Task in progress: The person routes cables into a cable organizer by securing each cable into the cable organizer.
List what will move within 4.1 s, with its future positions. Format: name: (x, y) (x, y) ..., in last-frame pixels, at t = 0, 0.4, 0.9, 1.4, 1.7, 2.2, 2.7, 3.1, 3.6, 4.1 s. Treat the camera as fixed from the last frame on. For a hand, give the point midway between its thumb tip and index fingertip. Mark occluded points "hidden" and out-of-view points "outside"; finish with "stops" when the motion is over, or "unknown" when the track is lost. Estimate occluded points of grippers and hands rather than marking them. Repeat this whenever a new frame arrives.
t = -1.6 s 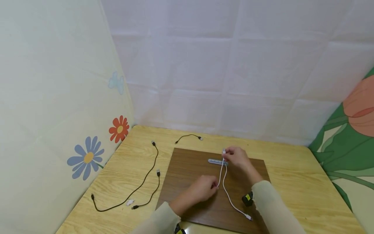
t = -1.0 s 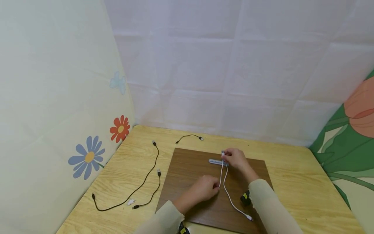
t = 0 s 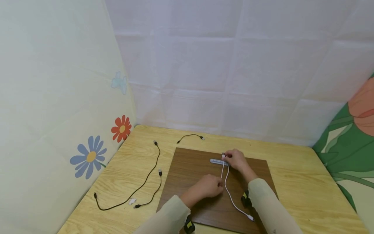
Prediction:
left hand: (223, 191) (223, 191) (223, 192) (222, 193) (222, 192) (222, 192) (221, 190) (218, 182) (206, 159) (196, 146)
right hand: (225, 160) (225, 159) (226, 159) (228, 157) (233, 160) (240, 169) (248, 181) (250, 183) stops

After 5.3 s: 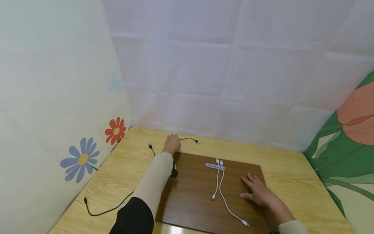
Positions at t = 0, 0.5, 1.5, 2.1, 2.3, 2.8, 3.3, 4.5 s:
short black USB cable: (185, 138) (186, 138) (189, 141) (196, 142) (197, 145) (198, 150) (201, 151) (211, 158)
left hand: (178, 144) (178, 146) (182, 146) (193, 149) (195, 152) (200, 155) (203, 154) (214, 162)

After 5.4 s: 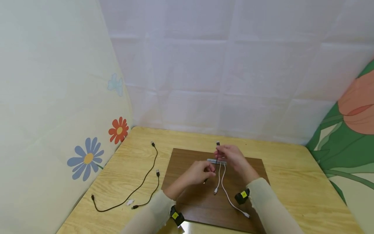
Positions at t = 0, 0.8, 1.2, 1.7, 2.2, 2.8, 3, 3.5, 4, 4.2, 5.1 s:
left hand: (217, 176) (212, 183) (212, 184) (211, 183) (212, 184) (214, 183) (214, 184) (215, 185) (216, 186) (215, 186) (213, 189)
right hand: (218, 150) (221, 156) (221, 156) (220, 157) (219, 158) (219, 158) (219, 157) (220, 157) (219, 157) (219, 158) (223, 155)

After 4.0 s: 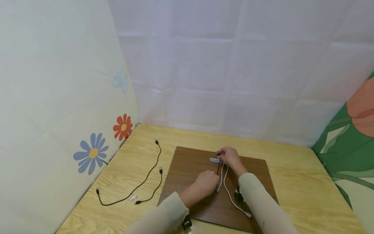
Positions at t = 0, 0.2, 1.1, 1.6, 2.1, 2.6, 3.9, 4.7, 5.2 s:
short black USB cable: (155, 190) (155, 190) (155, 190) (155, 190) (155, 190) (155, 190) (155, 187) (155, 185) (155, 181)
left hand: (216, 185) (215, 185) (213, 188) (211, 186) (197, 179) (175, 179) (153, 192) (152, 191) (152, 185)
right hand: (221, 157) (220, 157) (225, 155) (236, 166) (244, 178) (245, 180) (248, 189) unknown

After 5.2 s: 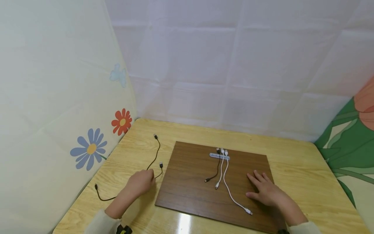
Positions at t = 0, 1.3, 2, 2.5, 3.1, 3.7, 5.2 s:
short black USB cable: (155, 178) (174, 166) (188, 168) (196, 168) (200, 169) (204, 173) (210, 167)
left hand: (152, 182) (174, 169) (189, 170) (197, 172) (201, 173) (204, 177) (203, 179)
right hand: (249, 186) (245, 181) (223, 169) (215, 162) (211, 162) (213, 163) (217, 153)

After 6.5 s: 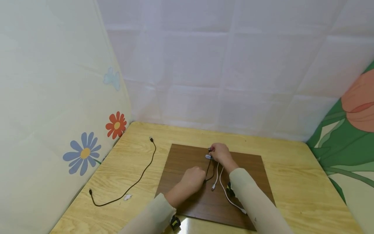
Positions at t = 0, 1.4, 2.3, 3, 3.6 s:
left hand: (202, 180) (204, 180) (202, 181) (202, 179) (193, 180)
right hand: (211, 153) (213, 154) (213, 154) (217, 154) (229, 163)

